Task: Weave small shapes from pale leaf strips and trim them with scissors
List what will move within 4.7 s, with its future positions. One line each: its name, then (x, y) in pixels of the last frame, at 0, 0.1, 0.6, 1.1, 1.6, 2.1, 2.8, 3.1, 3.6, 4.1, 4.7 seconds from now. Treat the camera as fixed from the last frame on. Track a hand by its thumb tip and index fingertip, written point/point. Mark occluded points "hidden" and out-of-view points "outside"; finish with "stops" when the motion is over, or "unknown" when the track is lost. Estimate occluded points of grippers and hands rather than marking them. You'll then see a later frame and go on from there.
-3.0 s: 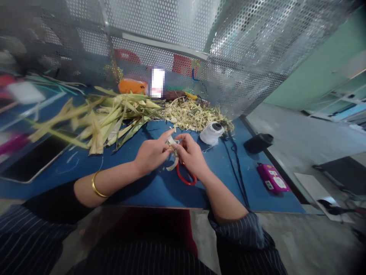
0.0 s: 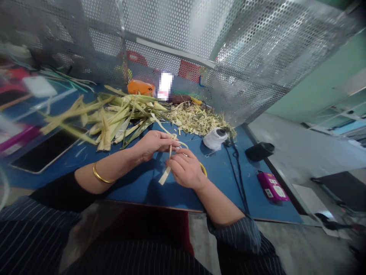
woven pale leaf strip piece: (173, 141) (173, 141) (174, 137) (174, 140) (178, 147) (179, 157) (180, 160) (179, 145) (177, 141) (176, 141) (177, 144)
left hand: (179, 143)/(178, 145) (179, 143)/(178, 145) (176, 137)/(178, 140) (178, 140)/(175, 144) (183, 147)/(181, 152) (184, 157)/(182, 160) (186, 165)/(185, 167) (184, 146)/(184, 148) (182, 144)/(181, 142) (181, 144)/(180, 140) (181, 146)/(180, 143)
right hand: (170, 164)/(166, 166) (169, 166)/(165, 168) (184, 145)/(184, 141) (186, 145)/(185, 151) (184, 143)/(181, 147) (188, 141)/(188, 146) (178, 148)/(180, 152) (191, 143)/(190, 151) (175, 151)/(174, 155) (178, 152)/(177, 157) (183, 146)/(182, 146)

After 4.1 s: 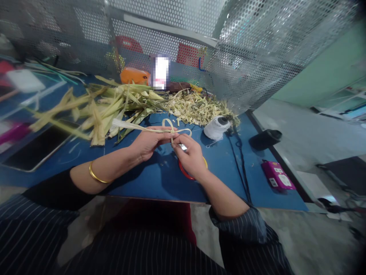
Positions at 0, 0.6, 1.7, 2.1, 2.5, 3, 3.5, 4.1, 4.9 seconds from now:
woven pale leaf strip piece: (173, 132) (173, 135) (174, 146) (171, 149) (174, 151) (170, 134) stops
left hand: (178, 135)/(177, 130) (177, 137)/(176, 134) (181, 147)/(178, 150) (180, 158)/(176, 160) (182, 160)/(176, 164) (174, 132)/(173, 135) (176, 136)/(175, 138) (173, 129)/(176, 134) (176, 136)/(173, 135)
right hand: (175, 144)/(174, 149) (180, 137)/(179, 137) (179, 136)/(183, 142) (173, 141)/(174, 141) (175, 139)/(176, 144) (177, 138)/(176, 144) (173, 140)/(172, 143) (178, 138)/(177, 135) (177, 139)/(177, 143)

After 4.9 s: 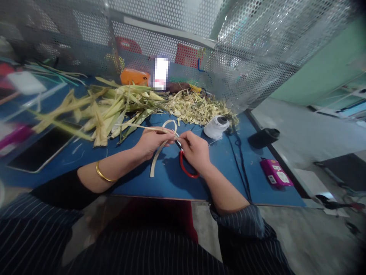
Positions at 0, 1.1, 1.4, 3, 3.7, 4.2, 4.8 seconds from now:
woven pale leaf strip piece: (174, 134) (182, 133) (181, 134) (169, 137) (171, 139) (176, 136) (174, 134)
left hand: (178, 135)/(175, 135) (180, 137)/(184, 131) (177, 130)/(182, 134) (176, 135)/(175, 138) unknown
right hand: (178, 139)/(179, 143) (187, 133)/(186, 134) (186, 134)/(186, 137) (168, 155)/(166, 155) (173, 146)/(170, 146) (183, 135)/(183, 138) (180, 139)/(179, 141)

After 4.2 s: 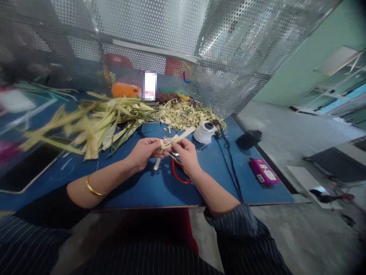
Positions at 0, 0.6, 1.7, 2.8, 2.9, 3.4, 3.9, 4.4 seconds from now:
left hand: (167, 143)/(169, 144) (168, 142)/(167, 142) (173, 152)/(174, 153) (169, 144)/(168, 144) (169, 144)/(167, 143) (168, 144)/(165, 143) (167, 144)/(163, 144) (167, 145)/(162, 143)
right hand: (172, 142)/(173, 145) (171, 146)/(169, 148) (172, 141)/(175, 148) (179, 136)/(180, 139) (181, 136)/(183, 139) (173, 143)/(174, 149) (173, 145)/(175, 151) (172, 147)/(175, 153)

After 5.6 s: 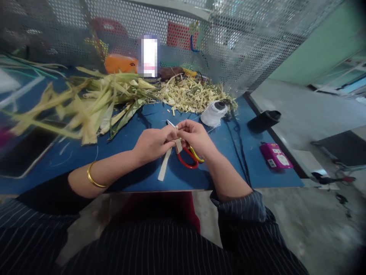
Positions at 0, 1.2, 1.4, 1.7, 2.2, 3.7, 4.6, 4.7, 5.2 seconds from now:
woven pale leaf strip piece: (176, 142) (176, 143) (173, 136) (174, 136) (168, 126) (175, 133) (176, 144) (177, 144) (168, 128)
left hand: (175, 143)/(175, 138) (179, 148)/(179, 150) (177, 138)/(176, 141) (177, 137)/(174, 140) (172, 129)/(171, 132) (177, 131)/(174, 138) (182, 148)/(175, 154) (182, 148)/(176, 154) (171, 122)/(171, 129)
right hand: (175, 132)/(178, 130) (179, 123)/(177, 117) (179, 127)/(177, 126) (179, 127)/(178, 131) (163, 143)/(163, 144) (177, 122)/(181, 131) (174, 126)/(177, 134) (175, 125)/(177, 132) (174, 134)/(178, 138)

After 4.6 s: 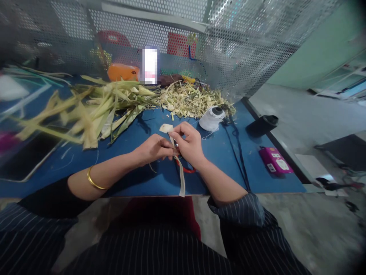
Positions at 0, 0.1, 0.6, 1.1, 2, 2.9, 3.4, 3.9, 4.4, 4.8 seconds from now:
woven pale leaf strip piece: (174, 148) (175, 149) (167, 133) (168, 132) (174, 140) (168, 131) (163, 128) (166, 130) (166, 130) (170, 134)
left hand: (180, 153)/(174, 158) (180, 152)/(174, 159) (169, 127)/(170, 133) (170, 131)/(168, 136) (177, 142)/(176, 145) (172, 132)/(170, 136) (167, 127)/(166, 129) (172, 131)/(168, 130) (171, 132)/(168, 129) (173, 132)/(172, 133)
right hand: (172, 131)/(175, 138) (173, 130)/(175, 137) (173, 139)/(176, 142) (181, 133)/(179, 137) (176, 130)/(180, 138) (175, 133)/(175, 139) (176, 132)/(174, 131) (159, 143)/(163, 150) (167, 139)/(168, 149) (176, 126)/(178, 132)

